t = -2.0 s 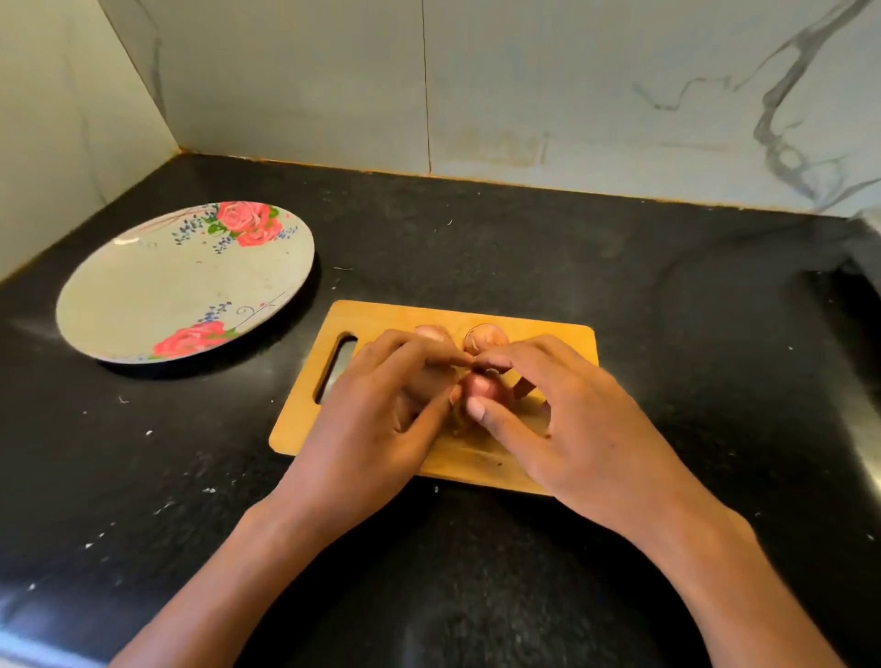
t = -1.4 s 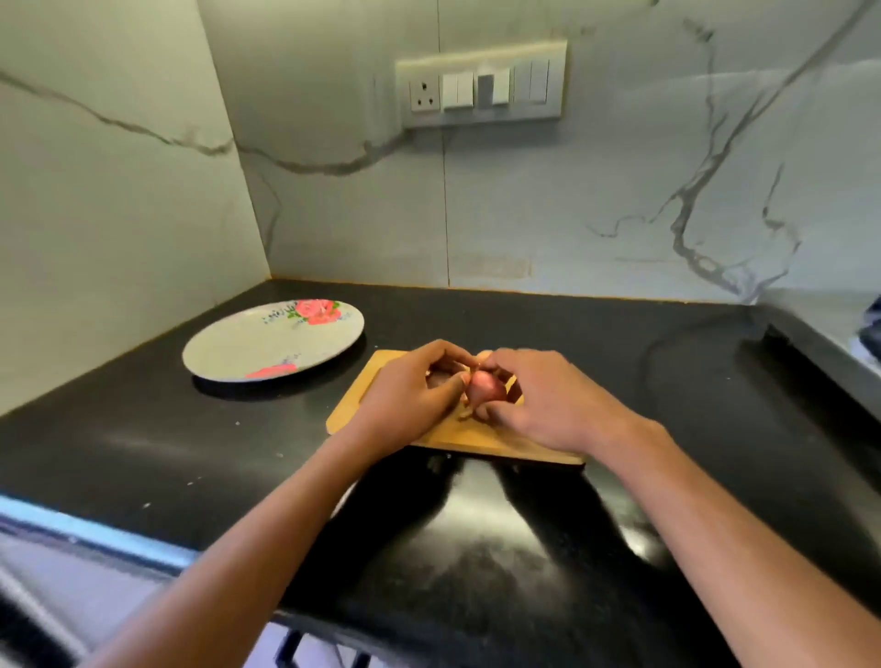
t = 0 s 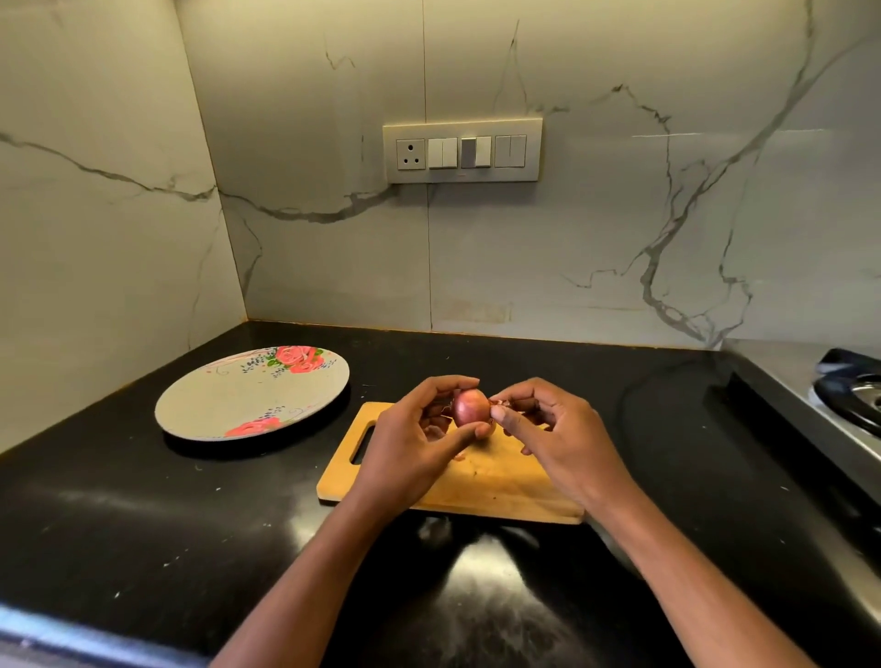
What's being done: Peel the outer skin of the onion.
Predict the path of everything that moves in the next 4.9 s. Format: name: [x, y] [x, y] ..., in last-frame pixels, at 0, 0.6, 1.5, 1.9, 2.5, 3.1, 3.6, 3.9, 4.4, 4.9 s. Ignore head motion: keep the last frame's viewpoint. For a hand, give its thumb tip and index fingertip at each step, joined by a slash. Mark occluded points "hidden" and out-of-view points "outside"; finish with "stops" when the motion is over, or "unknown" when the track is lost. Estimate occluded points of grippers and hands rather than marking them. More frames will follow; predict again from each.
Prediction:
small red onion: [472, 408] [480, 420] [473, 432] [478, 429] [476, 415] [479, 415] [475, 412] [471, 409] stops
left hand: [488, 433]/[474, 381] [489, 443]/[480, 393] [484, 457]/[483, 403] [486, 449]/[487, 404] [488, 443]/[481, 387] [485, 419]/[487, 388] [494, 440]/[474, 386] [485, 438]/[472, 385] [482, 424]/[467, 377] [489, 432]/[471, 376]
right hand: [493, 411]/[492, 404] [500, 428]/[504, 434] [492, 429]/[497, 432] [504, 419]/[491, 428] [496, 421]/[493, 410] [499, 409]/[498, 408] [498, 413]/[498, 410] [498, 406]/[496, 408] [492, 412]/[488, 396] [490, 405]/[491, 391]

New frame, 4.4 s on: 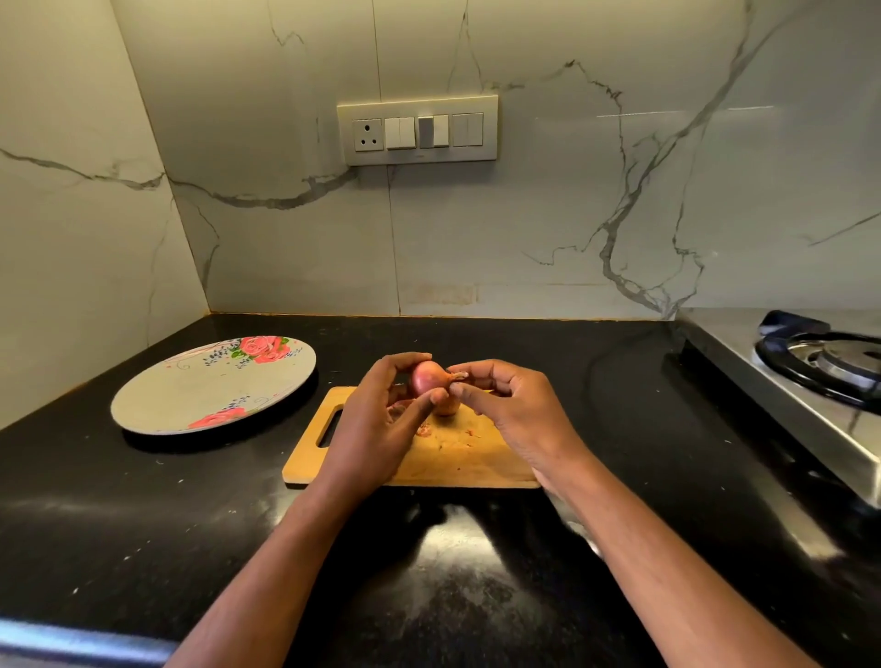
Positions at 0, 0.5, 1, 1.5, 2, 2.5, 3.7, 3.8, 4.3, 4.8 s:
small red onion: [429, 380] [432, 380] [435, 384] [437, 391] [439, 396] [436, 403] [434, 402] [436, 402] [441, 400] [432, 394]
left hand: [442, 397]/[428, 354] [449, 406]/[431, 352] [447, 407]/[426, 363] [452, 411]/[434, 366] [451, 423]/[439, 371] [451, 426]/[428, 373] [452, 427]/[428, 373] [452, 426]/[429, 375] [453, 426]/[441, 371] [446, 419]/[427, 364]
right hand: [453, 386]/[449, 371] [450, 379]/[451, 366] [455, 384]/[456, 377] [457, 398]/[461, 393] [468, 387]/[464, 395] [467, 383]/[459, 398] [454, 404]/[453, 396] [458, 400]/[456, 399] [469, 386]/[461, 398] [486, 385]/[482, 391]

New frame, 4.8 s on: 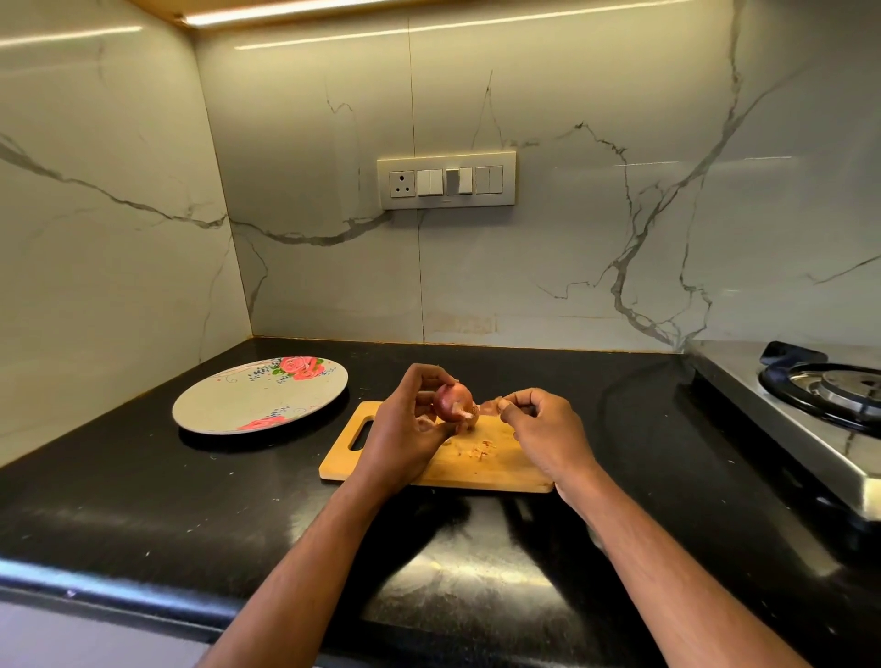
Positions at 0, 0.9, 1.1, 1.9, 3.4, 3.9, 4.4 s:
left hand: [465, 425]/[449, 375] [467, 430]/[457, 385] [467, 408]/[452, 368] [469, 421]/[464, 379] [470, 431]/[465, 378] [466, 432]/[461, 385] [463, 427]/[447, 378]
right hand: [501, 398]/[498, 404] [467, 414]/[479, 395] [479, 405]/[491, 385] [474, 411]/[484, 390] [483, 394]/[486, 383] [500, 384]/[496, 376] [473, 385]/[464, 389]

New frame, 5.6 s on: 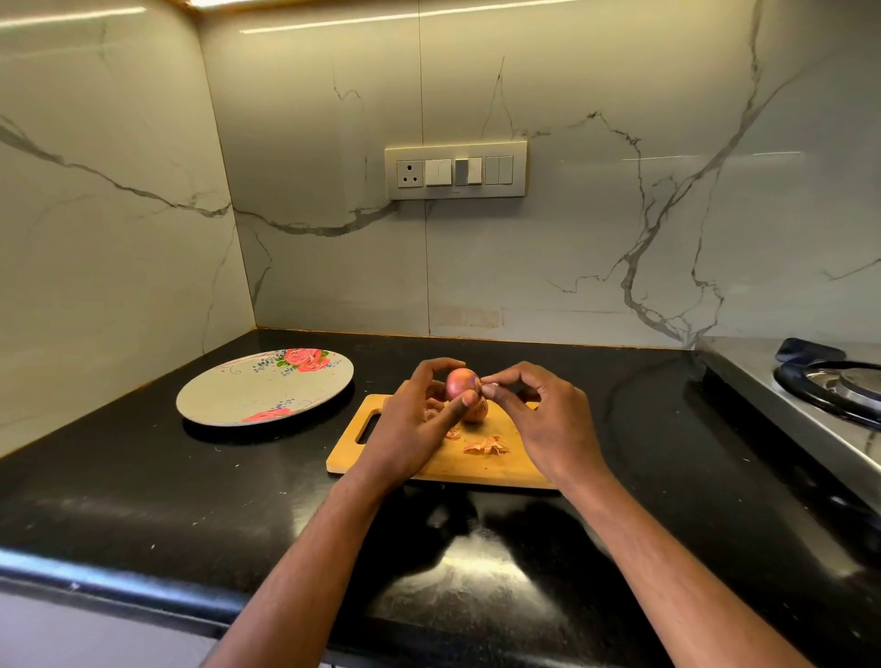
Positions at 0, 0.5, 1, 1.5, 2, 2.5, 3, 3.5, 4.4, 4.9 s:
small red onion: [463, 386] [463, 386] [456, 382] [461, 388] [468, 391] [490, 391] [481, 398] [467, 398] [470, 389] [473, 385]
left hand: [476, 398]/[465, 364] [474, 398]/[474, 365] [465, 393]/[458, 360] [471, 394]/[464, 368] [437, 382]/[453, 374] [448, 400]/[446, 373] [475, 401]/[461, 369] [487, 417]/[465, 374] [475, 402]/[473, 365] [469, 387]/[473, 360]
right hand: [482, 390]/[483, 384] [491, 383]/[487, 386] [485, 393]/[482, 372] [482, 395]/[481, 388] [497, 383]/[493, 386] [516, 381]/[514, 383] [505, 384]/[504, 387] [491, 393]/[481, 380] [505, 393]/[501, 401] [476, 411]/[483, 373]

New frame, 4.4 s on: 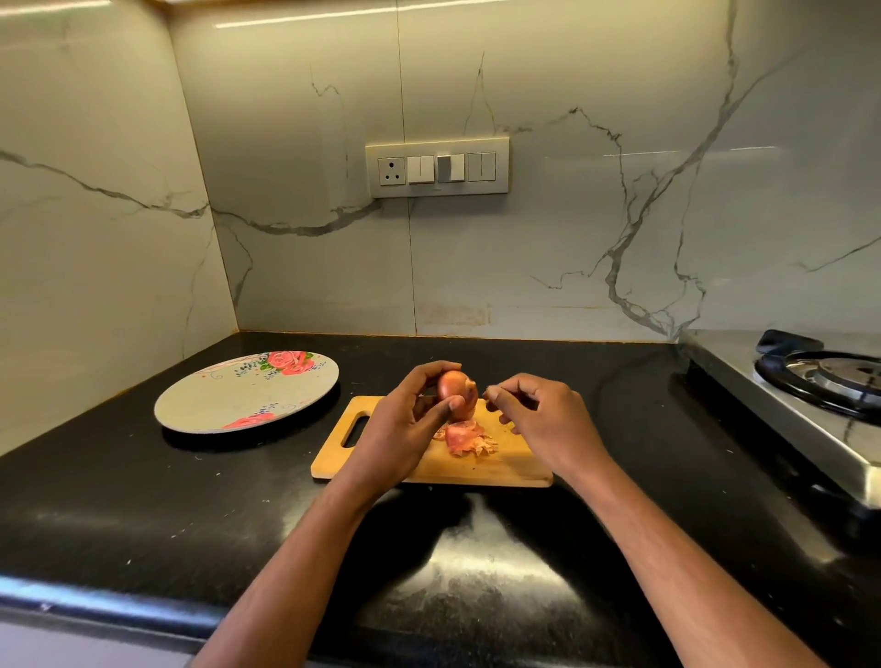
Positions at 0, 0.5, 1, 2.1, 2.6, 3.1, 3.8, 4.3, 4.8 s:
left hand: [460, 402]/[458, 364] [454, 387]/[457, 360] [456, 401]/[440, 362] [463, 409]/[448, 371] [465, 409]/[448, 371] [468, 417]/[445, 370] [464, 414]/[459, 367] stops
right hand: [491, 392]/[487, 400] [462, 411]/[468, 372] [469, 414]/[468, 392] [472, 393]/[466, 375] [475, 388]/[467, 378] [470, 396]/[466, 377] [464, 405]/[471, 375] [484, 381]/[482, 383] [486, 385]/[478, 374]

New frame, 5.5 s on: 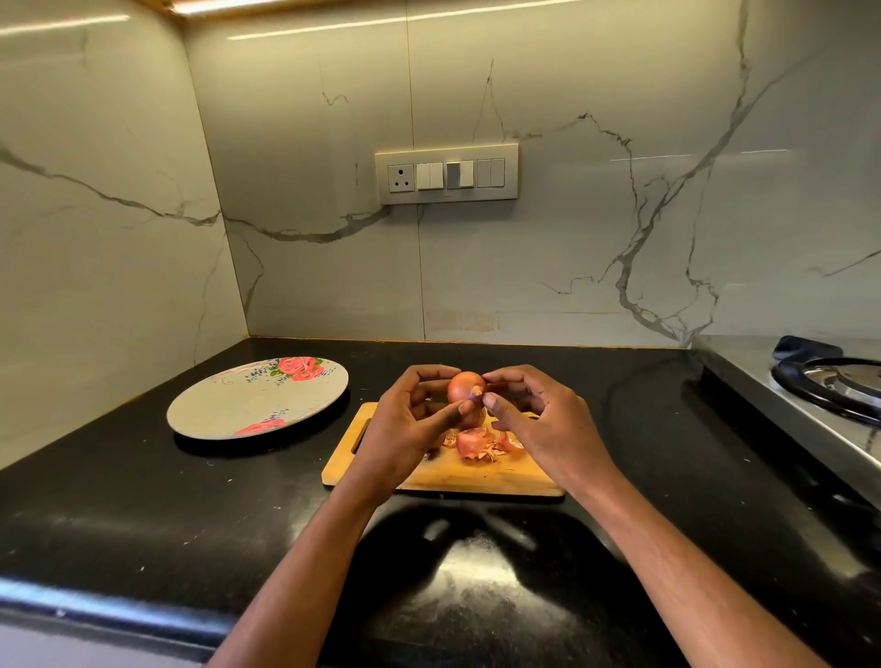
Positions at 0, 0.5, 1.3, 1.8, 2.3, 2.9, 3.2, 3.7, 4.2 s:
left hand: [470, 408]/[454, 373] [472, 408]/[460, 371] [468, 408]/[469, 378] [468, 405]/[473, 379] [466, 404]/[465, 373] [466, 399]/[472, 372] [467, 396]/[470, 366] [470, 402]/[471, 367] [468, 401]/[463, 372]
right hand: [485, 399]/[485, 379] [485, 398]/[482, 382] [484, 407]/[482, 394] [486, 400]/[484, 397] [480, 402]/[489, 379] [484, 388]/[504, 373] [492, 381]/[504, 371] [505, 379]/[510, 366] [486, 386]/[482, 379]

